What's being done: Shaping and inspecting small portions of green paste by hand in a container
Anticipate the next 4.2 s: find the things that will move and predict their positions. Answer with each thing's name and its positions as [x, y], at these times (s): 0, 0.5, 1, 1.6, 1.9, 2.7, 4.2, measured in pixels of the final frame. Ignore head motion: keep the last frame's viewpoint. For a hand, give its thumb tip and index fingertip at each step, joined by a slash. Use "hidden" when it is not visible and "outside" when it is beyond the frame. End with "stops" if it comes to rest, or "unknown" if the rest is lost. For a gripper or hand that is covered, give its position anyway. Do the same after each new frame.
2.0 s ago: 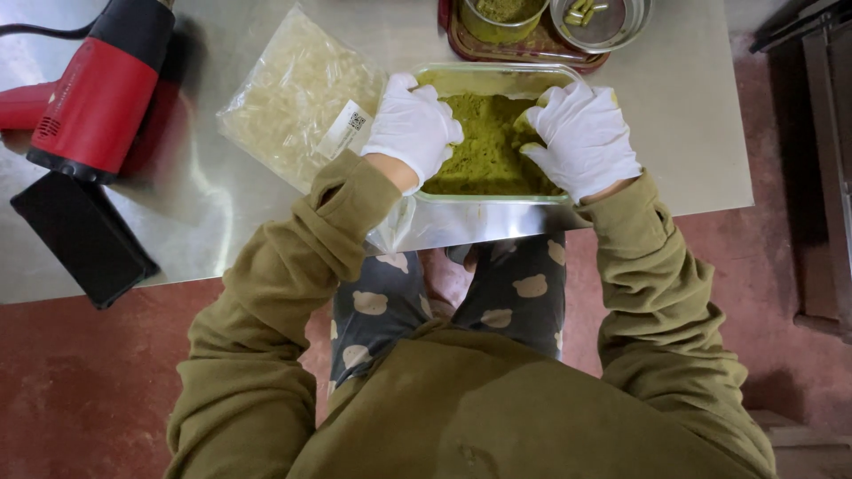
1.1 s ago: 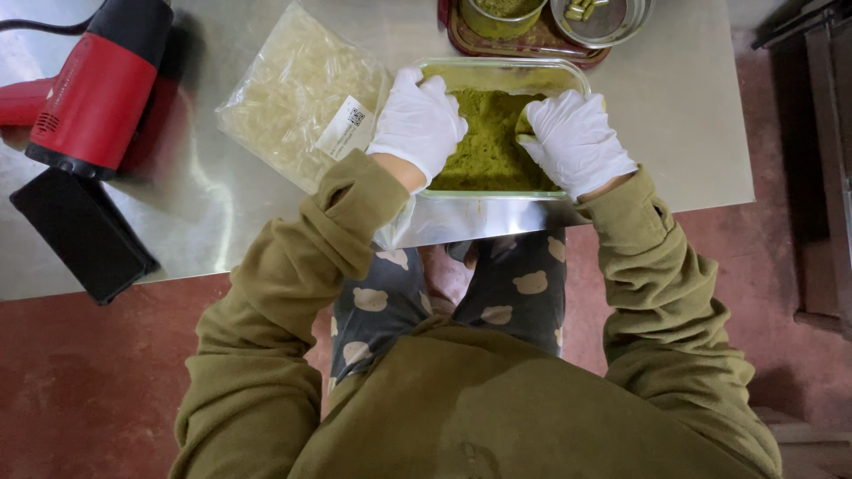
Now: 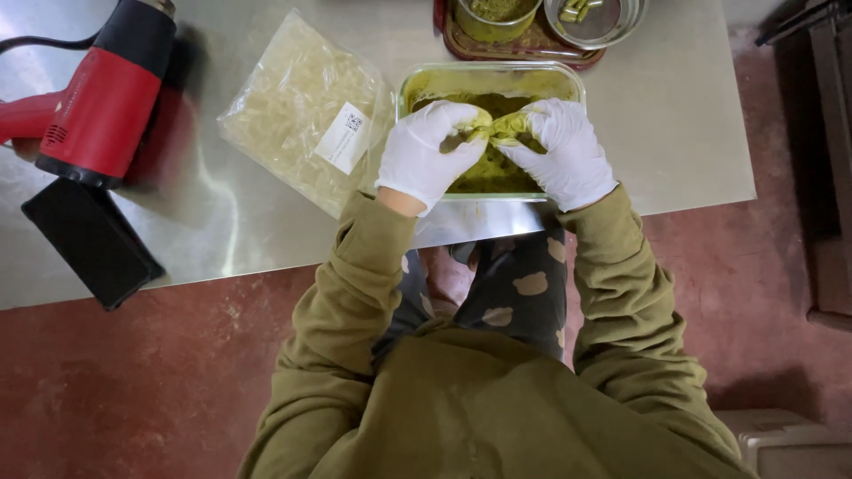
small capsule filled with green powder: [490, 130] [487, 123] [479, 121] [480, 121] [478, 120] [465, 106] [476, 122]
left hand: [479, 137]/[485, 114] [478, 131]/[482, 110] [472, 129]/[475, 108] [471, 129]/[474, 107] [469, 129]/[472, 108] [459, 114]/[455, 93] [469, 129]/[474, 109]
right hand: [497, 142]/[501, 123] [504, 136]/[512, 125] [516, 131]/[530, 108] [490, 124]/[516, 107] [490, 131]/[504, 107] [475, 125]/[491, 103] [496, 113]/[492, 112]

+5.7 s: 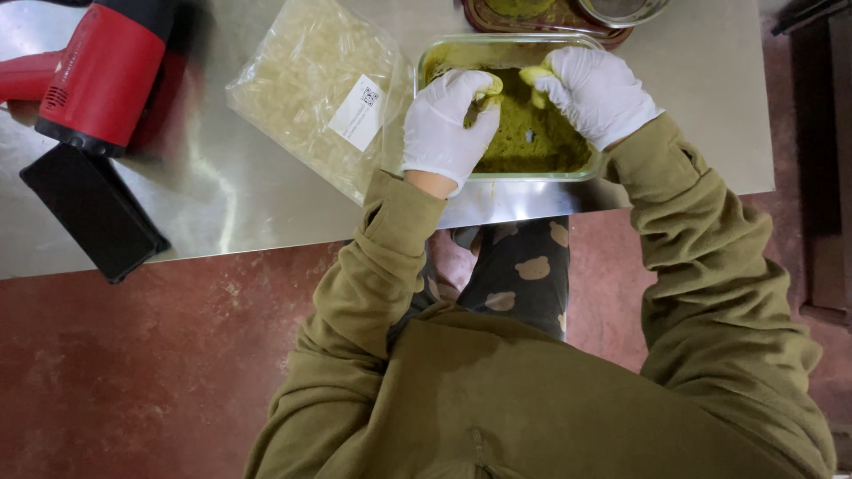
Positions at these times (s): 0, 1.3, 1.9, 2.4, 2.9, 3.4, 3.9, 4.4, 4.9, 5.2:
small capsule filled with green powder: [498, 97] [498, 99] [499, 99] [501, 98] [501, 97] [501, 98] [489, 83] [480, 76] stops
left hand: [488, 105]/[498, 85] [487, 104]/[497, 83] [488, 105]/[498, 84] [490, 106]/[500, 84] [491, 105]/[500, 84] [489, 106]/[498, 84] [483, 89]/[489, 72] [469, 83]/[470, 60] stops
right hand: [527, 77]/[543, 101] [532, 103]/[508, 64] [533, 93]/[517, 68] [530, 71]/[541, 103] [539, 107]/[513, 83] [531, 114]/[513, 81] [519, 106]/[509, 83] [478, 130]/[482, 92] [497, 111]/[508, 84] [508, 94]/[519, 71]

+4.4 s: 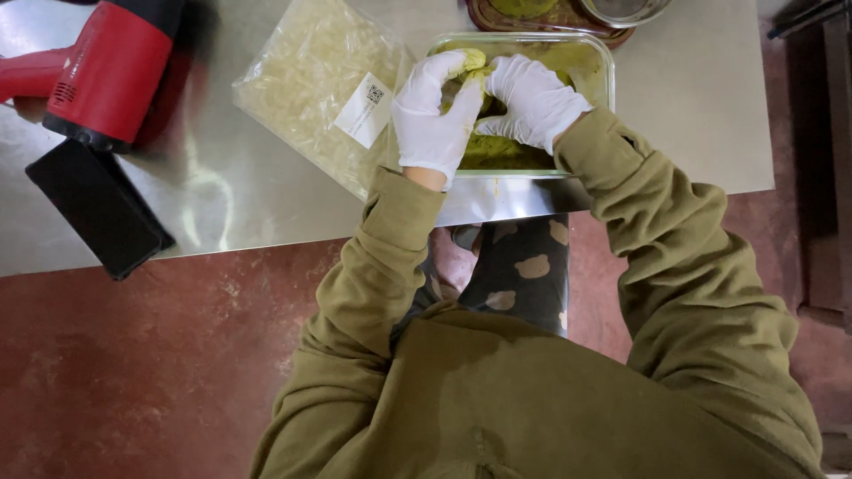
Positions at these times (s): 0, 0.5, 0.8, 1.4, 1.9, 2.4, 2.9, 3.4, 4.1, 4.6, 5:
small capsule filled with green powder: [485, 72] [485, 72] [486, 73] [486, 73] [487, 73] [486, 72] [486, 75] [459, 62] [507, 59] hidden hidden
left hand: [473, 79]/[474, 56] [475, 80]/[476, 57] [475, 79]/[476, 56] [474, 80]/[477, 57] [477, 80]/[478, 59] [478, 81]/[479, 60] [476, 81]/[478, 58] [453, 67]/[442, 45] [501, 66]/[504, 48] [500, 74]/[501, 60] [453, 77]/[443, 42]
right hand: [480, 128]/[484, 91] [499, 109]/[510, 82] [509, 92]/[521, 69] [488, 102]/[494, 69] [514, 97]/[511, 84] [512, 79]/[514, 79] [511, 78]/[525, 110] [494, 87]/[498, 66] [519, 70]/[527, 30] [516, 67]/[519, 50] [538, 39]/[548, 22]

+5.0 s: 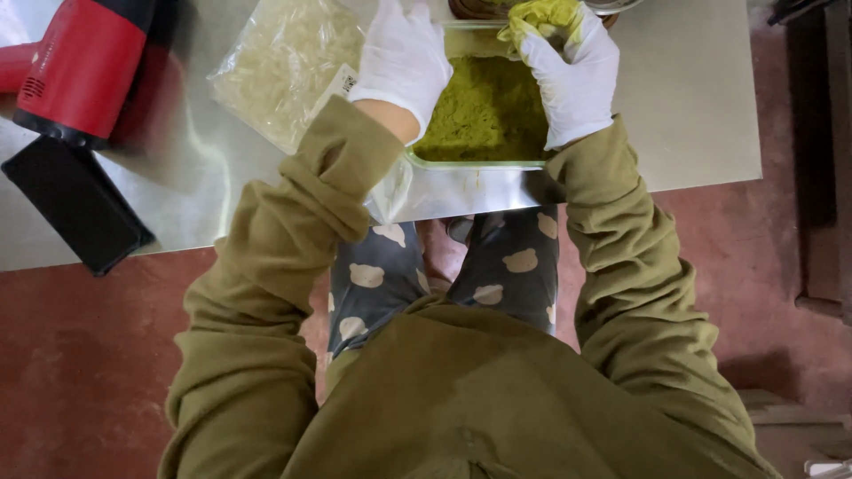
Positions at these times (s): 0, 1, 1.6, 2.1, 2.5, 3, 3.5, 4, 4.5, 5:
left hand: [434, 70]/[424, 34] [487, 85]/[471, 61] [476, 86]/[473, 71] [476, 71]/[476, 72] [483, 83]/[476, 68] [481, 74]/[487, 77] [472, 71]/[479, 76] [471, 77]/[483, 72] [512, 104]/[499, 78] [483, 91]/[481, 70]
right hand: [515, 30]/[526, 12] [501, 40]/[494, 38] [500, 42]/[493, 42] [506, 37]/[493, 45] [504, 42]/[497, 50] [503, 46]/[495, 54] [503, 49]/[491, 53] [505, 45]/[497, 54] [500, 46]/[495, 61] [502, 46]/[500, 65]

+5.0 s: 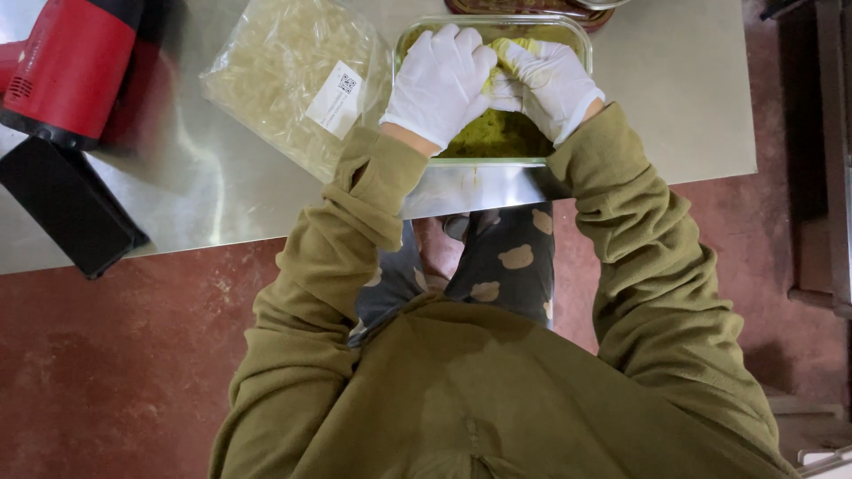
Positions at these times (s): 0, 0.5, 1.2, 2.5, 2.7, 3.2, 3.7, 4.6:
left hand: [478, 89]/[477, 67] [479, 74]/[481, 72] [471, 66]/[489, 64] [472, 77]/[480, 51] [477, 76]/[483, 50] [475, 64]/[484, 48] [470, 57]/[473, 36] [467, 65]/[483, 43]
right hand: [497, 44]/[496, 62] [499, 43]/[496, 62] [499, 41]/[495, 57] [499, 41]/[487, 45] [501, 41]/[491, 45] [501, 37]/[491, 46] [493, 47]/[486, 38] [482, 78]/[483, 60]

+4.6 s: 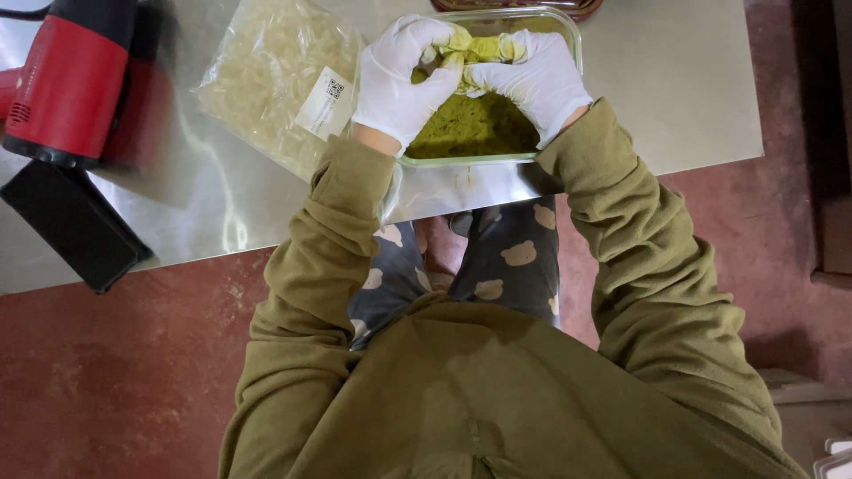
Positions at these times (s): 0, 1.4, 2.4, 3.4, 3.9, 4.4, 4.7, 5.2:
left hand: [449, 62]/[462, 39] [450, 63]/[464, 44] [447, 71]/[462, 52] [446, 69]/[461, 53] [451, 68]/[464, 52] [457, 73]/[468, 59] [457, 70]/[467, 55] [452, 63]/[464, 45]

